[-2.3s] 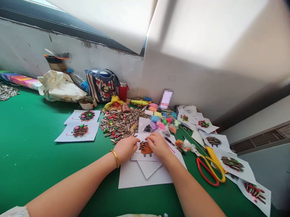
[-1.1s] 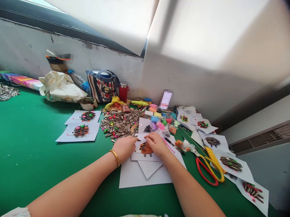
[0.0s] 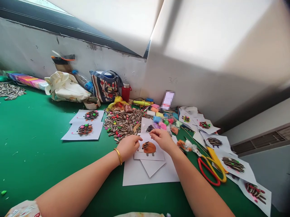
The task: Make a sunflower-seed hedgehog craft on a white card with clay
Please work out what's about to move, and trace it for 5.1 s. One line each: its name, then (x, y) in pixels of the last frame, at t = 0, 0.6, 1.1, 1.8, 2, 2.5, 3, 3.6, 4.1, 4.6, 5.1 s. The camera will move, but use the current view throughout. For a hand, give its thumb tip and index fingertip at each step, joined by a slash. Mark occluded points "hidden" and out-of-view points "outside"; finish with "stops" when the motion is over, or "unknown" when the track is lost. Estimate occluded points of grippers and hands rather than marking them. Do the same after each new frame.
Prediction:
striped sunflower seed: (149, 133) (149, 138) (151, 138) (150, 139) (150, 138) (150, 138) (146, 143) hidden hidden hidden hidden
left hand: (137, 142)/(142, 141) (140, 146)/(144, 145) stops
right hand: (152, 135)/(150, 135) (151, 138)/(147, 137) (153, 137)/(151, 136) (152, 138)/(150, 137) (152, 138)/(150, 137) (152, 138)/(150, 137) (149, 142)/(145, 142) (148, 143)/(145, 144) (148, 143)/(145, 145) (146, 147)/(144, 146) (150, 142)/(147, 143)

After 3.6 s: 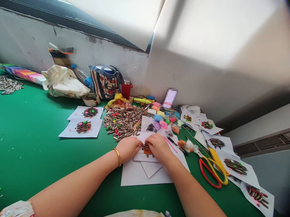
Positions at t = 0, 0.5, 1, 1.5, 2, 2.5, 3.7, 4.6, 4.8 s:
left hand: (138, 146)/(143, 146) (139, 146)/(143, 146) (139, 146)/(143, 146) (138, 145)/(144, 145) (138, 146)/(145, 145) (138, 146)/(145, 144) (137, 137)/(140, 133) (139, 131)/(140, 133) (140, 134)/(142, 133)
right hand: (148, 142)/(145, 143) (148, 142)/(144, 145) (146, 146)/(143, 145) (150, 142)/(146, 142) (148, 142)/(146, 144) (148, 142)/(145, 144) (153, 135)/(151, 136) stops

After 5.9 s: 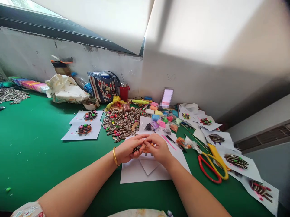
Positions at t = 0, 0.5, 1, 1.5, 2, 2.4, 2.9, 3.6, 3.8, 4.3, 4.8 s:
striped sunflower seed: hidden hidden (143, 144) (146, 147) (145, 150) (144, 150) (144, 150) hidden hidden hidden hidden
striped sunflower seed: hidden hidden hidden hidden hidden hidden hidden hidden (145, 139) (153, 134) (151, 133)
left hand: (145, 140)/(150, 137) (140, 134)/(141, 138) (146, 138)/(148, 138) (141, 133)/(141, 135) (141, 133)/(141, 135) (142, 133)/(140, 135) (140, 132)/(140, 135) (146, 138)/(146, 143) (146, 138)/(144, 143) (141, 133)/(140, 135) (141, 131)/(140, 132)
right hand: (146, 142)/(144, 144) (141, 160)/(146, 162) (145, 143)/(143, 144) (150, 146)/(147, 148) (148, 149)/(147, 151) (147, 148)/(147, 151) (146, 148)/(148, 150) (143, 146)/(140, 146) (148, 141)/(145, 142) (155, 132)/(154, 134) (153, 132)/(152, 132)

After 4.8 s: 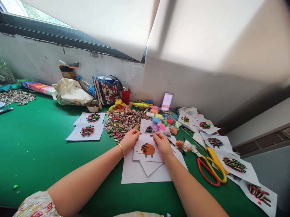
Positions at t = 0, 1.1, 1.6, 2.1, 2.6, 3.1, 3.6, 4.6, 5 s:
handful of sunflower seeds: hidden hidden hidden hidden (133, 138) (138, 151) (138, 153) hidden hidden
striped sunflower seed: (152, 136) (149, 143) (148, 143) (148, 144) hidden hidden hidden hidden hidden
left hand: (142, 133)/(141, 134) (142, 133)/(141, 135) (142, 134)/(141, 135) (142, 133)/(141, 136) (137, 127)/(141, 133) (144, 134)/(148, 149) (145, 135)/(147, 151) (141, 131)/(139, 138) (139, 130)/(137, 136)
right hand: (153, 135)/(153, 135) (153, 143)/(150, 144) (152, 144)/(149, 144) (151, 144)/(148, 145) (153, 141)/(149, 140) (143, 148)/(140, 147) (142, 149)/(139, 148) (156, 142)/(155, 144) (154, 144)/(152, 144)

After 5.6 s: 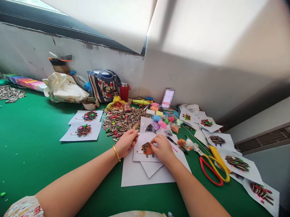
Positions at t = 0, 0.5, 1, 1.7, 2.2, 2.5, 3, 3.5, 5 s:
left hand: (140, 130)/(137, 136) (140, 130)/(137, 136) (140, 134)/(142, 136) (148, 139)/(143, 142) (142, 133)/(138, 136) (142, 133)/(140, 136) (142, 133)/(140, 137) (137, 131)/(141, 133) (116, 113)/(117, 117)

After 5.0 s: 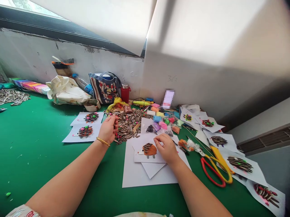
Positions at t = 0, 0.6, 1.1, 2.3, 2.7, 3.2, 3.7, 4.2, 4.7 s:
left hand: (117, 115)/(118, 118) (123, 122)/(123, 117) (129, 131)/(129, 130) (128, 132)/(130, 132) (129, 132)/(128, 132) (129, 130)/(129, 131) (136, 136)/(139, 136) (144, 147)/(145, 148) (142, 143)/(142, 144)
right hand: (156, 140)/(154, 142) (157, 140)/(155, 142) (156, 140)/(154, 142) (156, 140)/(154, 142) (155, 140)/(153, 143) (155, 140)/(153, 142) (154, 141)/(151, 141) (151, 146)/(147, 146) (157, 148)/(153, 148)

